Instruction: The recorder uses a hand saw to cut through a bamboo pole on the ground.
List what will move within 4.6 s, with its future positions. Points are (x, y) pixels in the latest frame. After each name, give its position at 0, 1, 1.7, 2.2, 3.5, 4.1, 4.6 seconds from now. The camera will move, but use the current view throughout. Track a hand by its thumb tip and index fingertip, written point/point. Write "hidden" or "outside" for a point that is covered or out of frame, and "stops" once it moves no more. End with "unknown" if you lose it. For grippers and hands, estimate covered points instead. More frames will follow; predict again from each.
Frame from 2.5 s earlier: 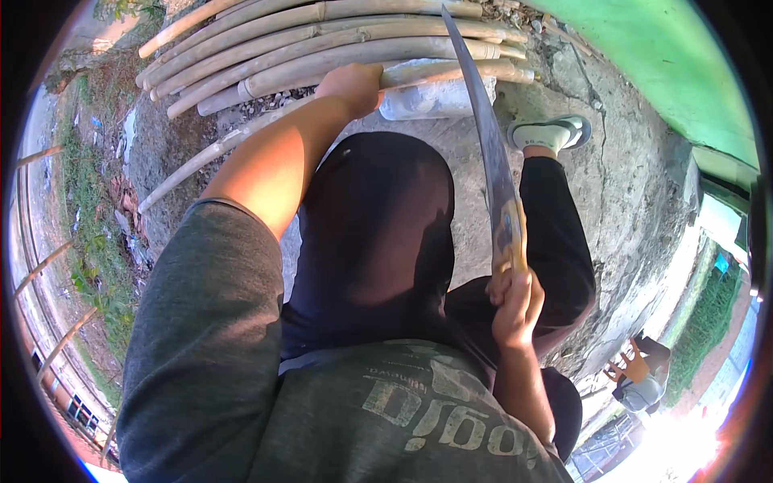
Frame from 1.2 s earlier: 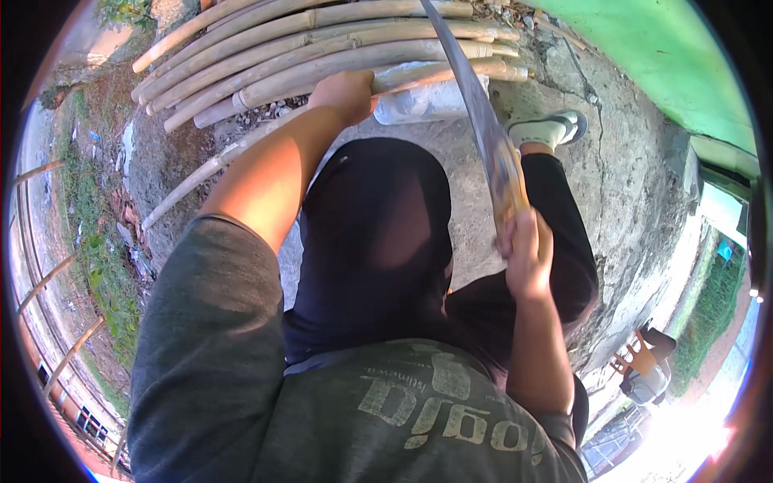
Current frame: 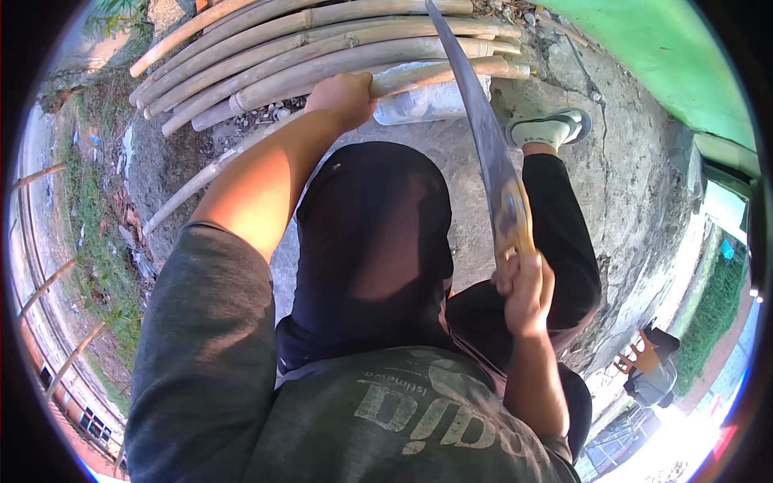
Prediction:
hand saw with yellow wooden handle: (493, 145) (486, 111) (528, 113) (528, 119) (526, 111) (530, 155) (530, 164)
thin bamboo pole: (335, 99) (340, 100) (364, 101) (359, 105) (358, 102) (354, 103) (351, 104)
left hand: (373, 97)/(366, 91) (380, 95)/(367, 90) (421, 106)/(401, 69) (393, 104)/(353, 104) (411, 108)/(367, 99) (409, 106)/(366, 98) (403, 103)/(361, 100)
right hand: (535, 237)/(507, 259) (525, 181)/(506, 216) (559, 186)/(537, 217) (558, 187)/(537, 217) (566, 189)/(543, 221) (565, 252)/(537, 272) (561, 270)/(534, 290)

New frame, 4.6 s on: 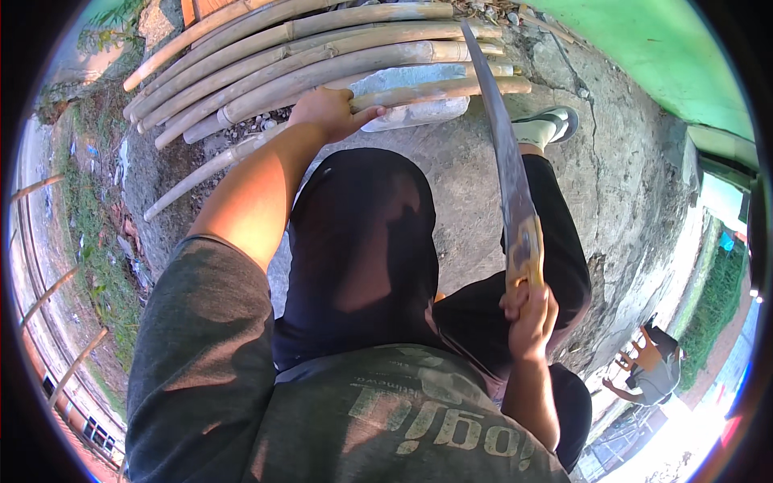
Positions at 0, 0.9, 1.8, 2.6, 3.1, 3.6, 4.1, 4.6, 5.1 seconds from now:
hand saw with yellow wooden handle: (510, 163) (520, 127) (519, 154) (516, 166) (510, 148) (540, 149) (517, 157) (517, 163) (504, 156)
right hand: (545, 272)/(518, 292) (559, 222)/(531, 242) (565, 272)/(533, 285) (560, 288)/(529, 306) (553, 245)/(522, 269) (579, 270)/(542, 280) (562, 277)/(527, 289) (561, 281)/(528, 296) (535, 272)/(508, 290)

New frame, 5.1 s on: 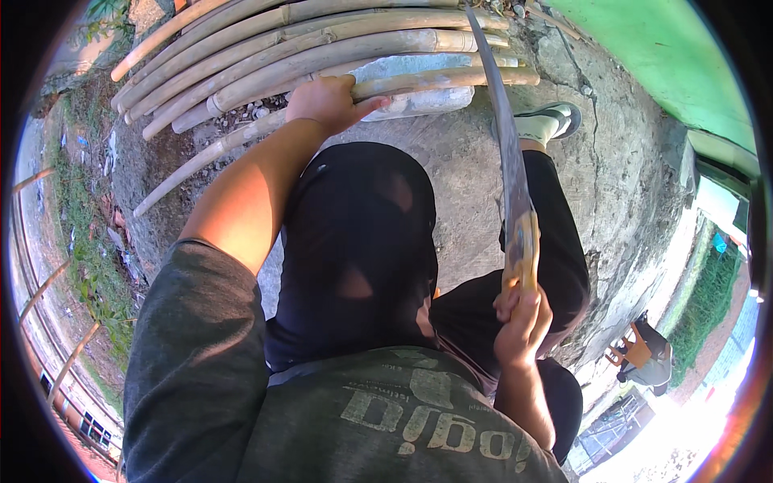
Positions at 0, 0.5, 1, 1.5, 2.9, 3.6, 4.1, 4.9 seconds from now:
hand saw with yellow wooden handle: (511, 155) (509, 157) (510, 147) (507, 134) (513, 89) (511, 172) (511, 83) (533, 105)
right hand: (539, 277)/(509, 293) (533, 269)/(506, 290) (541, 252)/(509, 267) (535, 237)/(507, 259) (544, 166)/(522, 195) (534, 284)/(506, 294) (550, 153)/(523, 177) (583, 187)/(547, 209)

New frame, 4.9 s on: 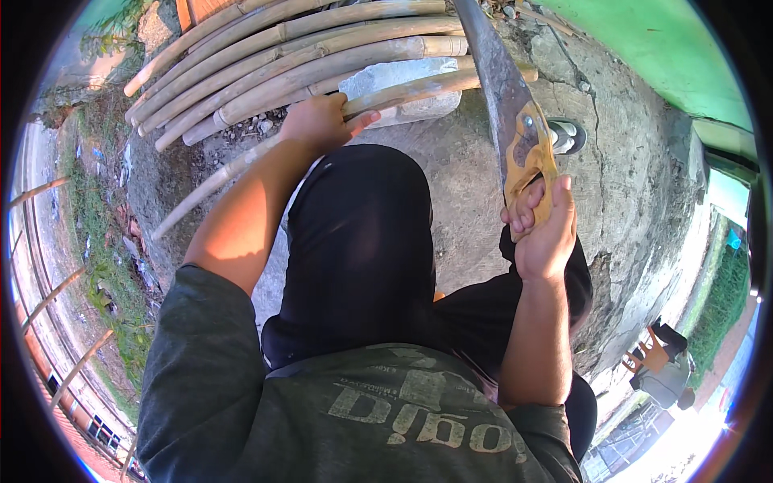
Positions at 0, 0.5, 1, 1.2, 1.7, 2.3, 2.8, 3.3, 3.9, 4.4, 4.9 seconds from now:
hand saw with yellow wooden handle: (507, 97) (503, 108) (509, 113) (501, 128) (517, 137) (507, 136) (513, 138) (508, 138) (512, 137) (495, 141) (488, 142)
thin bamboo pole: (331, 116) (322, 116) (321, 114) (322, 120) (323, 120) (324, 127) (326, 132) (323, 119) (321, 113) (321, 121) (318, 120)
left hand: (378, 115)/(339, 112) (357, 121)/(327, 113) (358, 121)/(326, 116) (359, 126)/(324, 116) (352, 124)/(324, 113) (354, 136)/(325, 118) (353, 138)/(324, 132) (340, 114)/(317, 134) (331, 109)/(311, 117) (333, 119)/(314, 113) (334, 120)/(314, 114)
right hand: (568, 174)/(532, 200) (547, 194)/(511, 211) (556, 205)/(518, 223) (553, 222)/(516, 240) (558, 238)/(522, 252) (553, 235)/(517, 250) (558, 238)/(521, 251) (559, 242)/(518, 255) (561, 246)/(519, 256) (552, 242)/(511, 253) (546, 241)/(508, 254)

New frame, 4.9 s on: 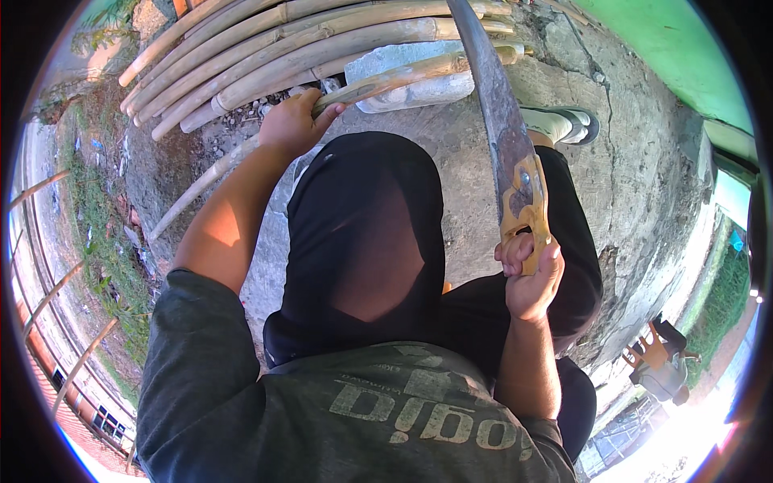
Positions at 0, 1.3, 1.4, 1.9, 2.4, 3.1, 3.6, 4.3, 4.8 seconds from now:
hand saw with yellow wooden handle: (507, 133) (517, 131) (515, 131) (516, 132) (499, 135) (495, 141) (487, 140) (476, 112) (479, 117)
left hand: (339, 103)/(318, 97) (345, 105)/(318, 106) (346, 104)/(320, 111) (345, 98)/(320, 109) (346, 97)/(322, 108) (351, 103)/(319, 110) stops
right hand: (564, 243)/(523, 252) (566, 240)/(526, 251) (565, 239)/(525, 251) (564, 238)/(524, 249) (555, 240)/(516, 252) (552, 251)/(515, 263) (531, 245)/(501, 267) (499, 204)/(480, 227) (509, 221)/(485, 238)

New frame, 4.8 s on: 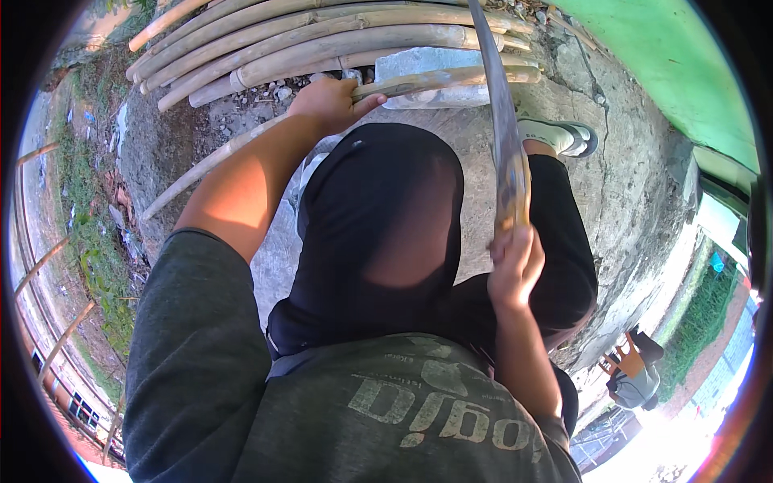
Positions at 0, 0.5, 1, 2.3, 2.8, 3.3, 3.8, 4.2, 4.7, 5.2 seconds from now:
hand saw with yellow wooden handle: (505, 126) (503, 123) (508, 133) (503, 139) (503, 153) (552, 112) (510, 142) (518, 152) (519, 169) (520, 175)
right hand: (525, 220)/(499, 235) (520, 220)/(495, 232) (529, 230)/(502, 250) (515, 240)/(498, 255) (523, 258)/(498, 275) (576, 212)/(538, 228) (549, 250)/(519, 263) (558, 277)/(522, 285) (559, 303)/(523, 308) (559, 315)/(523, 321)

